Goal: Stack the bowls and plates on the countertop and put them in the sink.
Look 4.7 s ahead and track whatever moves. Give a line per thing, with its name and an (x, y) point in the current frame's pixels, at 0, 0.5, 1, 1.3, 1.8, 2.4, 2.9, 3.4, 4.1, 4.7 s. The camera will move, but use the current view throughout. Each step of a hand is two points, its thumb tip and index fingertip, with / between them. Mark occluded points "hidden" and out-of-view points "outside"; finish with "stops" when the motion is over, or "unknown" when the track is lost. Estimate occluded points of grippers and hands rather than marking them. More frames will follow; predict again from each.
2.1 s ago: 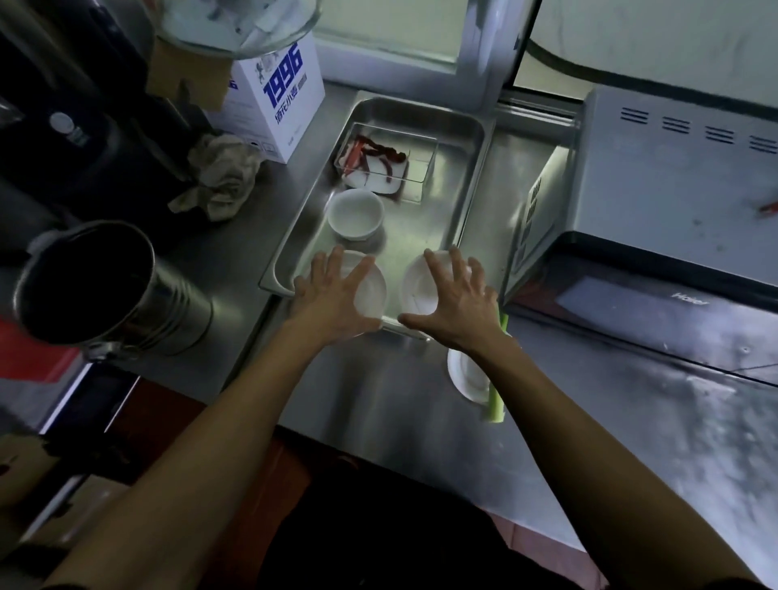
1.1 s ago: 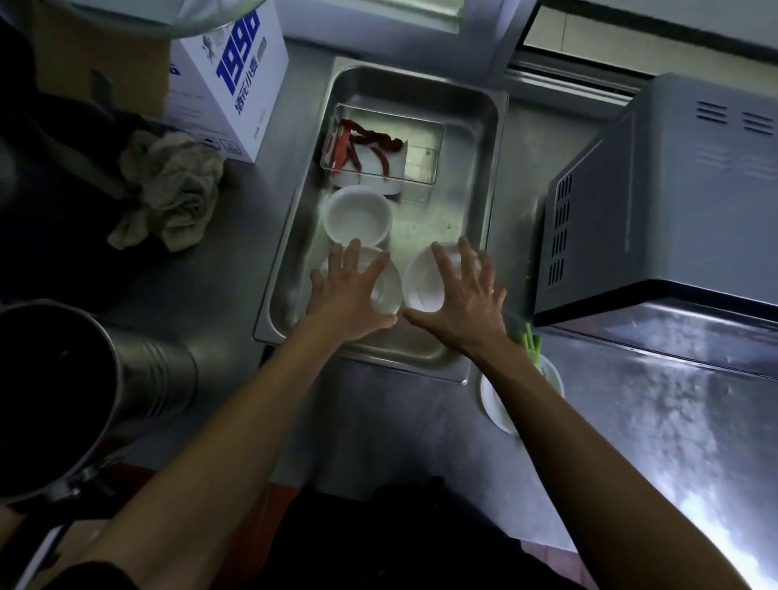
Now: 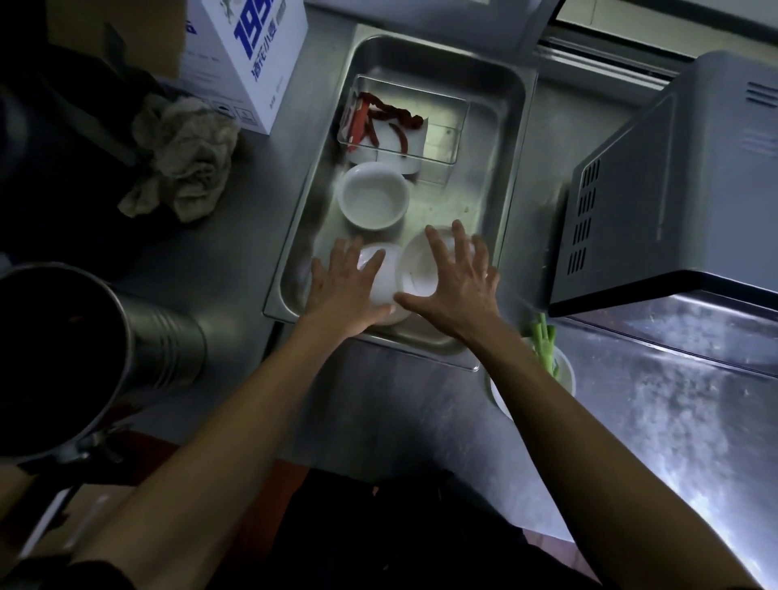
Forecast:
small white plate: (435, 268) (394, 277) (376, 282) stops
left hand: (396, 307)/(380, 245) (336, 286)/(326, 243) (327, 281)/(322, 244) (335, 281)/(332, 243) (404, 309)/(404, 261) (630, 522)/(655, 463) outside outside outside outside
right hand: (396, 297)/(433, 226) (360, 306)/(388, 241) (339, 311)/(366, 248) (352, 302)/(384, 251) (441, 319)/(477, 276) (678, 567)/(736, 530) outside outside outside outside

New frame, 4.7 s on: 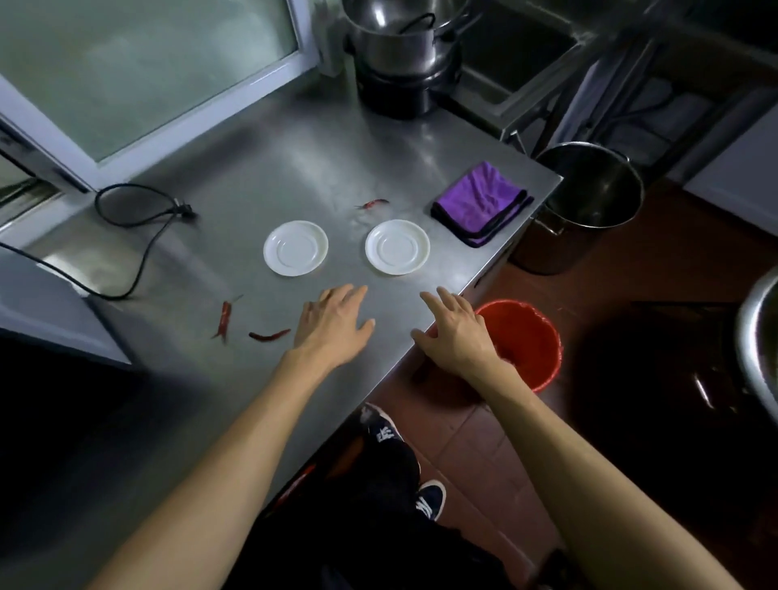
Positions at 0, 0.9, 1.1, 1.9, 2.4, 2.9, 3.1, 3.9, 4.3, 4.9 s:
small white plate: (295, 248) (295, 248) (295, 248) (298, 245) (287, 254) (227, 335) (191, 406) outside outside outside
small white plate: (397, 247) (397, 247) (397, 247) (376, 244) (353, 236) (295, 274) (256, 322) outside outside outside
left hand: (371, 317)/(359, 282) (332, 255)/(311, 227) (335, 251)/(310, 220) (330, 254)/(299, 222) (322, 257)/(285, 229) (274, 322)/(213, 299) (240, 383)/(166, 368) outside outside outside
right hand: (414, 330)/(426, 290) (371, 271)/(373, 224) (370, 271)/(372, 221) (356, 275)/(352, 225) (339, 268)/(329, 221) (295, 316)/(264, 268) (261, 369)/(219, 320) outside outside outside

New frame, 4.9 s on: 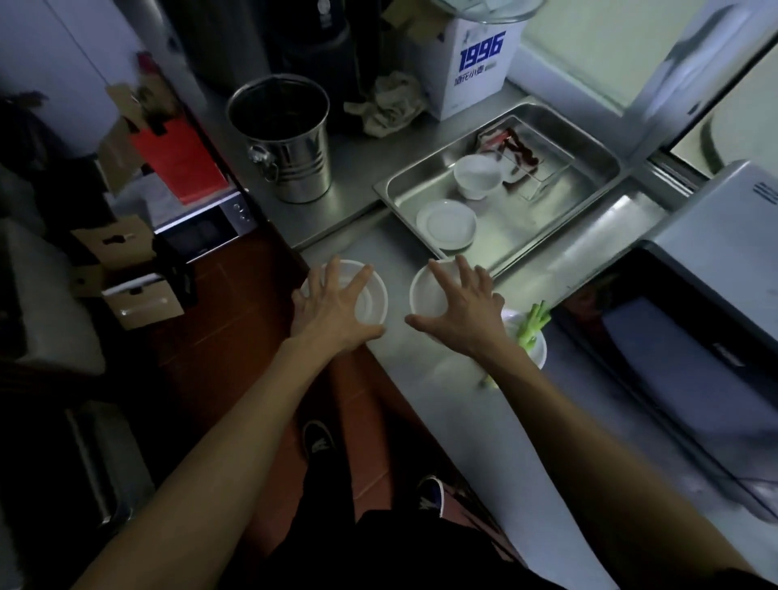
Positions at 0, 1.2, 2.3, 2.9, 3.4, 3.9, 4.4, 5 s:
small white plate: (346, 298) (385, 187) (398, 174) (448, 209) (449, 225) stops
small white plate: (449, 296) (456, 211) (445, 221) hidden hidden hidden hidden hidden
left hand: (385, 330)/(367, 264) (401, 215)/(413, 164) (406, 198)/(422, 154) (451, 234)/(479, 196) (453, 251)/(480, 218) (460, 248)/(481, 217) (458, 242)/(484, 223) (481, 298)/(508, 284)
right hand: (408, 318)/(435, 259) (421, 208)/(464, 186) (425, 216)/(462, 206) (477, 224)/(506, 212) (482, 236)/(507, 223) (481, 234)/(504, 221) (468, 272)/(501, 271) (497, 351)/(523, 344)

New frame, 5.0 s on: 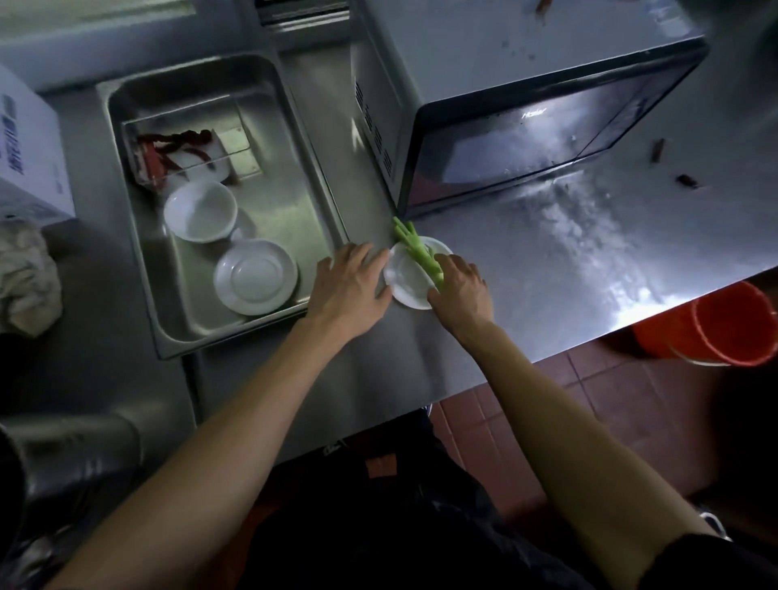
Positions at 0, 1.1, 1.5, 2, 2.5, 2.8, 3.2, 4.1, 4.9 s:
small white plate: (419, 273) (424, 271) (426, 271) (419, 260) (331, 272) (271, 277) (258, 275) stops
green celery stalk: (423, 255) (484, 245) (494, 247) (471, 232) (390, 224) (327, 226) (290, 221) (260, 230) (233, 269)
left hand: (389, 288)/(381, 252) (458, 301)/(450, 244) (462, 303)/(452, 245) (459, 293)/(446, 226) (380, 292)/(346, 228) (316, 289)/(277, 230) (293, 286)/(264, 236) (277, 285)/(243, 247) (229, 295)/(210, 270)
right hand: (438, 292)/(437, 263) (510, 267)/(498, 243) (521, 272)/(509, 245) (499, 254)/(488, 228) (425, 251)/(409, 216) (362, 242)/(342, 219) (330, 232)/(289, 203) (289, 236)/(273, 223) (269, 279)/(250, 259)

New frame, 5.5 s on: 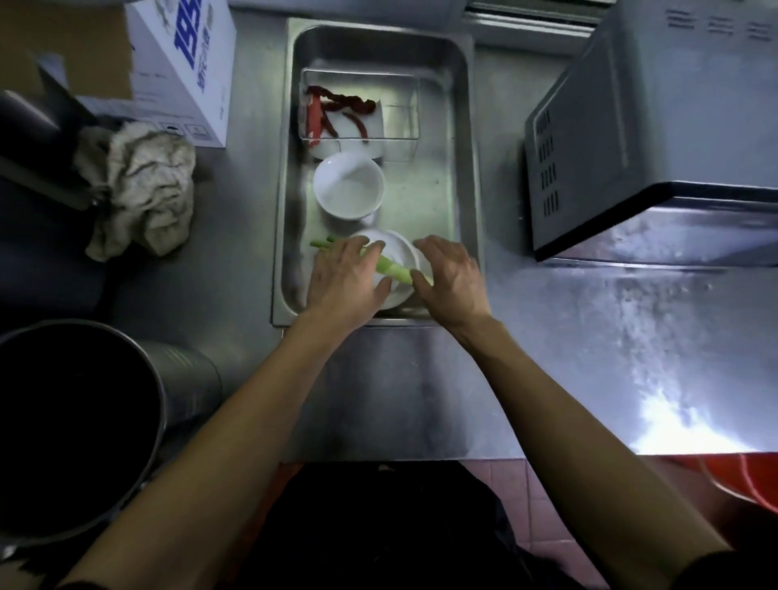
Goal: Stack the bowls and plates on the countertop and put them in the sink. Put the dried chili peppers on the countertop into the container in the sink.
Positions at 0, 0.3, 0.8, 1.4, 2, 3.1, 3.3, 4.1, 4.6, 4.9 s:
left hand: (389, 277)/(376, 244) (435, 292)/(428, 255) (645, 408)/(652, 355) outside outside outside outside outside outside outside
right hand: (417, 275)/(420, 248) (492, 292)/(496, 266) (706, 428)/(723, 396) outside outside outside outside outside outside outside

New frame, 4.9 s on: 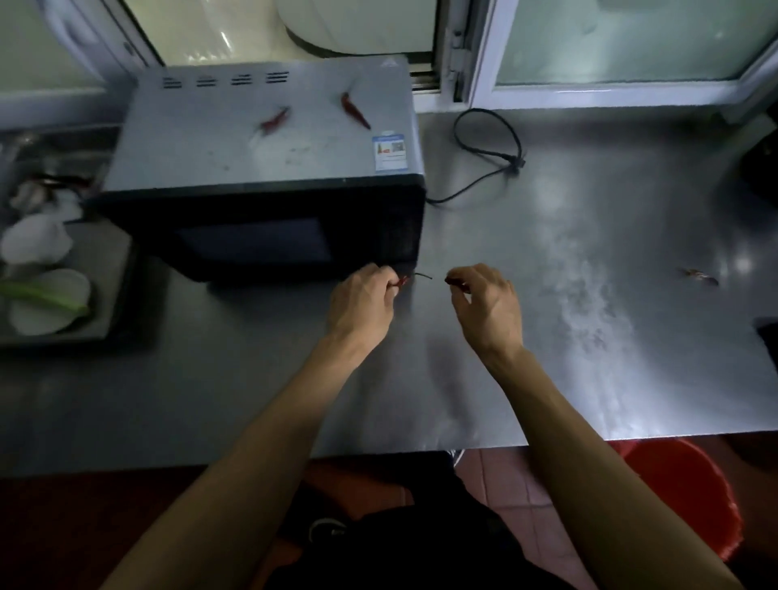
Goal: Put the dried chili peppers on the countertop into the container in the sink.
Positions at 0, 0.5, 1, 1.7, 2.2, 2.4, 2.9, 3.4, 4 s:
dried red chili with stem: (400, 281) (149, 365) outside outside outside outside outside (38, 175) (31, 181)
curved dark red dried chili: (456, 282) (206, 356) (46, 381) (44, 275) (18, 228) (15, 212) (11, 170) (46, 172) (33, 176)
left hand: (394, 285)/(393, 283) (120, 383)/(131, 379) outside outside outside outside outside (27, 174)/(31, 183) (20, 177)/(26, 183)
right hand: (461, 289)/(452, 280) (213, 361)/(202, 355) (51, 386)/(40, 384) (49, 279)/(37, 278) (25, 232)/(15, 228) (22, 216)/(15, 210) (16, 175)/(12, 169) (48, 176)/(58, 177) (37, 178)/(45, 172)

